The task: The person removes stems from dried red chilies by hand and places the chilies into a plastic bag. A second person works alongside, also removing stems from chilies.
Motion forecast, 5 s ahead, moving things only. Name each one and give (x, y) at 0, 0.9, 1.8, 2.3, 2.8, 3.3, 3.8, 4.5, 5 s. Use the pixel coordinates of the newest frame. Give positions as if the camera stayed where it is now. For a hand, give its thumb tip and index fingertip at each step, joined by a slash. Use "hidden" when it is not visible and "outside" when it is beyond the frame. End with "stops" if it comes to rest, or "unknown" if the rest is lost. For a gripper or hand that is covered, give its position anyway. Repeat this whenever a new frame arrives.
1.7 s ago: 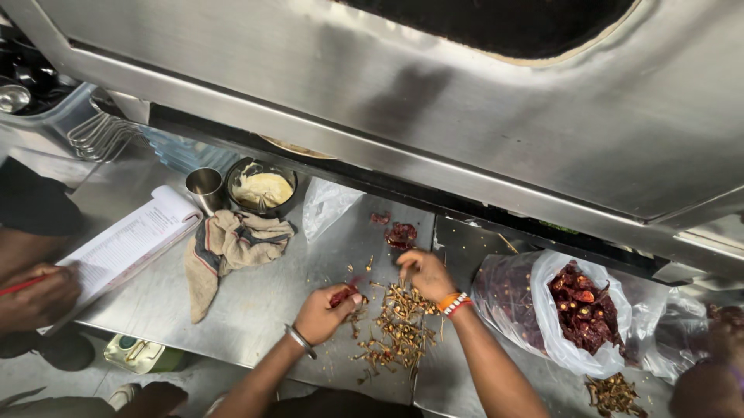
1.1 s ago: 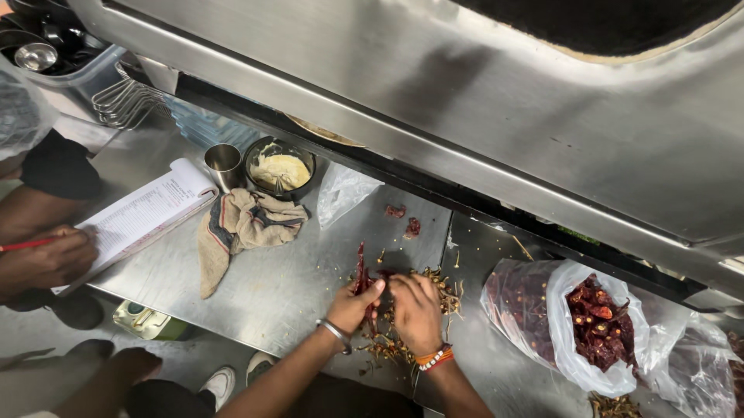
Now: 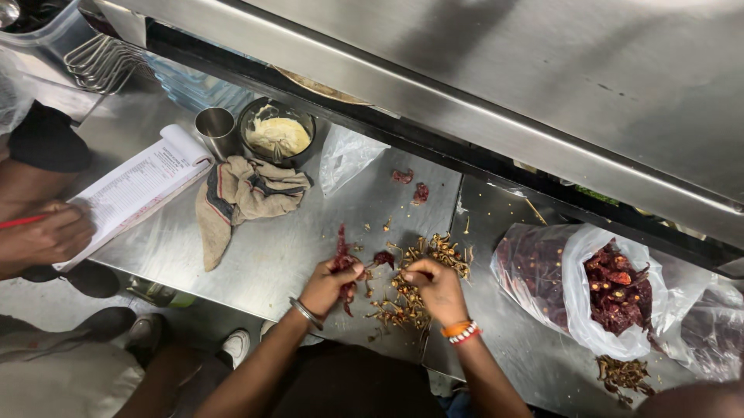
handful of dried red chilies: (344, 269) (382, 292) (364, 274) (335, 259) (371, 247) (356, 259) (369, 257) (539, 271) (695, 309)
small dried red chili: (421, 193) (421, 193) (421, 193) (421, 193) (421, 193) (425, 189) (414, 250) hidden hidden
left hand: (359, 267)/(362, 270) (397, 289)/(397, 291) (377, 282)/(372, 277) (354, 259)/(352, 253) (382, 240)/(385, 240) (371, 265)/(370, 257) (382, 251)/(388, 251) (550, 289)/(559, 274) (676, 323)/(706, 313)
right hand: (408, 277)/(407, 274) (401, 289)/(400, 281) (395, 286)/(399, 287) (400, 189)/(397, 170) (391, 252)/(386, 246) (420, 188)/(427, 189) (423, 255)/(422, 238) (517, 310)/(511, 304) (687, 379)/(687, 378)

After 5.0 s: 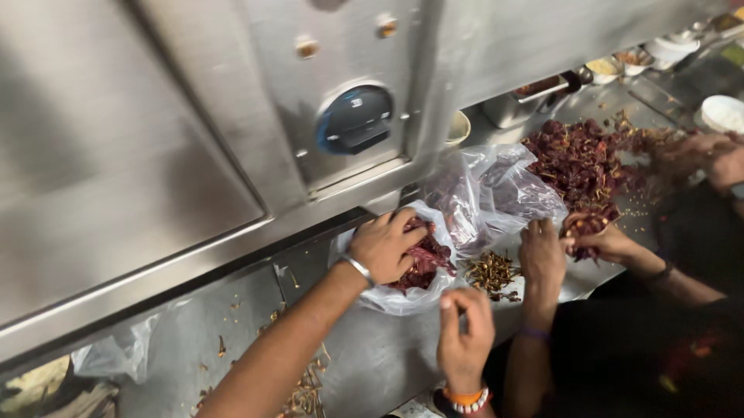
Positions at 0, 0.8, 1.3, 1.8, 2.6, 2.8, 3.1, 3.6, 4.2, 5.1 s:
large clear plastic bag: (494, 197) (494, 197) (494, 197) (494, 197) (467, 180) (473, 173) (485, 156) (520, 144) (432, 379) (259, 399)
left hand: (414, 260)/(425, 229) (412, 258)/(410, 237) (396, 274)/(396, 237) (378, 334)/(377, 321) (273, 374)/(272, 372) (277, 379)/(277, 377) (281, 384)/(281, 383) (260, 396)/(263, 395) outside outside
right hand: (444, 302)/(445, 299) (441, 268)/(438, 265) (434, 278)/(439, 266) (474, 201)/(484, 200) (508, 159)/(503, 162) (528, 142)/(512, 128) (542, 128)/(522, 105) (597, 101)/(581, 69) (563, 354)/(538, 268) (261, 345)/(288, 329)

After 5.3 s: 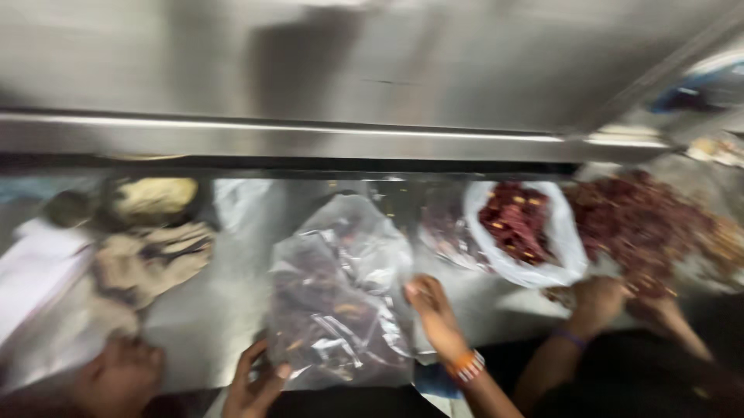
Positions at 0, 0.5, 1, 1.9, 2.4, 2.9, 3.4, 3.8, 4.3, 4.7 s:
large clear plastic bag: (341, 296) (320, 299) (333, 274) (299, 298) (283, 264) (192, 270) (420, 248) (457, 249) (526, 264) (606, 341)
heap of dried red chilies with stems: hidden hidden hidden hidden hidden hidden (254, 265) (282, 267) (312, 263) (321, 257)
left hand: (283, 371)/(269, 345) (264, 346)/(257, 356) (248, 264)/(250, 274) (347, 311)/(279, 247) (296, 269)/(276, 244) (205, 264)/(212, 242) (325, 344)/(267, 270) (329, 318)/(313, 276) (336, 330)/(326, 285) (334, 325)/(327, 283)
right hand: (413, 292)/(410, 287) (384, 312)/(390, 299) (405, 246)/(413, 214) (351, 232)/(309, 211) (318, 291)/(320, 210) (308, 319)/(351, 210) (383, 255)/(389, 242) (443, 253)/(454, 238) (564, 275)/(546, 244) (588, 298)/(579, 278)

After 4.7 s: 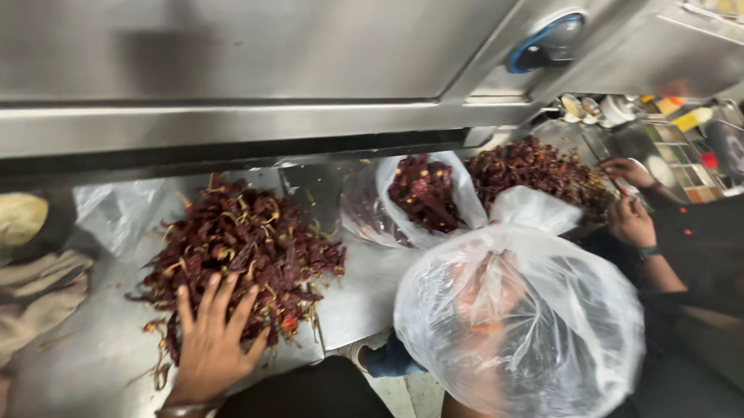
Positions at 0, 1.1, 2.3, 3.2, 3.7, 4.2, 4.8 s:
large clear plastic bag: (521, 302) (506, 168) (439, 194) stops
heap of dried red chilies with stems: (242, 261) (242, 261) (216, 265) (209, 275) stops
small handful of dried red chilies: hidden hidden hidden (252, 322) (264, 340) (264, 321) (191, 388)
left hand: (265, 333)/(252, 289) (208, 341)/(171, 324) (226, 338)/(188, 293) (245, 328)/(245, 308) (258, 338)/(260, 347) (269, 335)/(268, 328) (188, 366)/(174, 363)
right hand: (505, 266)/(497, 249) (485, 169)/(484, 168) (230, 310)/(230, 268) (265, 314)/(258, 305) (288, 315)/(266, 328) (268, 298)/(258, 294) (246, 321)/(246, 303)

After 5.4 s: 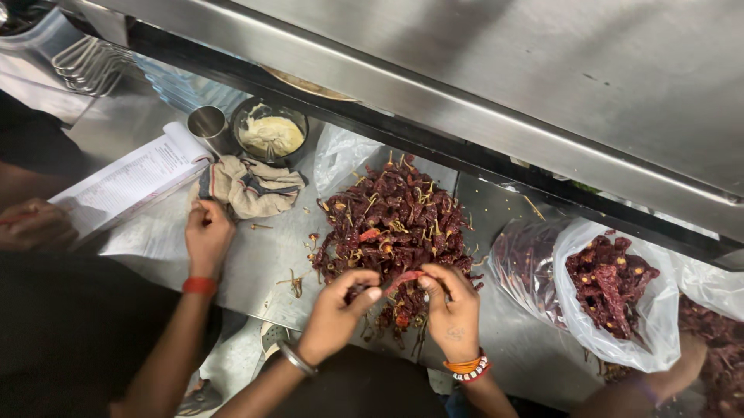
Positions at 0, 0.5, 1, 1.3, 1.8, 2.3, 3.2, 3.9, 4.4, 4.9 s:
small handful of dried red chilies: (358, 295) (387, 326) (332, 298) (331, 285) (391, 294) (394, 319) (338, 314) (396, 318) (357, 291) (340, 279)
left hand: (378, 293)/(379, 279) (393, 342)/(379, 343) (353, 300)/(343, 307) (345, 279)/(346, 265) (393, 295)/(402, 285) (398, 321)/(394, 321) (335, 267)/(349, 285) (403, 325)/(403, 322) (375, 287)/(376, 293) (363, 275)/(360, 288)
right hand: (425, 278)/(425, 268) (415, 331)/(399, 330) (356, 269)/(357, 251) (392, 264)/(391, 261) (412, 299)/(406, 284) (406, 319)/(405, 315) (391, 251)/(386, 236) (416, 313)/(413, 311) (435, 271)/(417, 241) (390, 264)/(383, 254)

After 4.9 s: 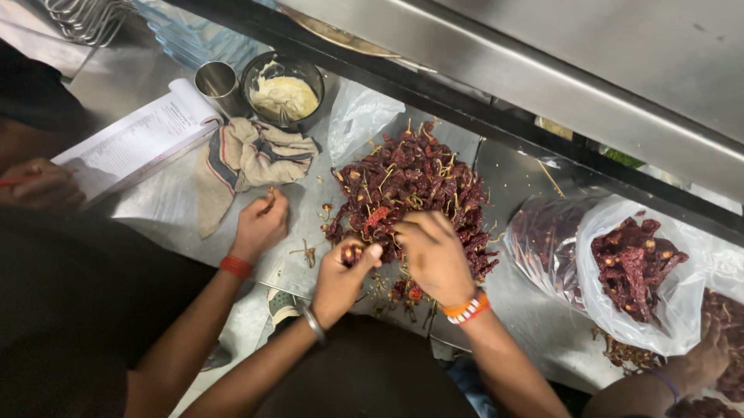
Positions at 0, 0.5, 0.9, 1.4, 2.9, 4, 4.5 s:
small handful of dried red chilies: (352, 254) (390, 274) (399, 287) (385, 287) (399, 297) (346, 260) (345, 262)
left hand: (376, 252)/(371, 265) (403, 272)/(401, 246) (396, 292)/(401, 268) (394, 293)/(394, 287) (404, 303)/(407, 294) (374, 260)/(366, 266) (375, 265)/(368, 260)
right hand: (406, 242)/(399, 231) (422, 258)/(426, 244) (417, 275)/(412, 271) (436, 252)/(439, 250) (423, 274)/(422, 276) (402, 244)/(397, 227) (397, 258)/(396, 249)

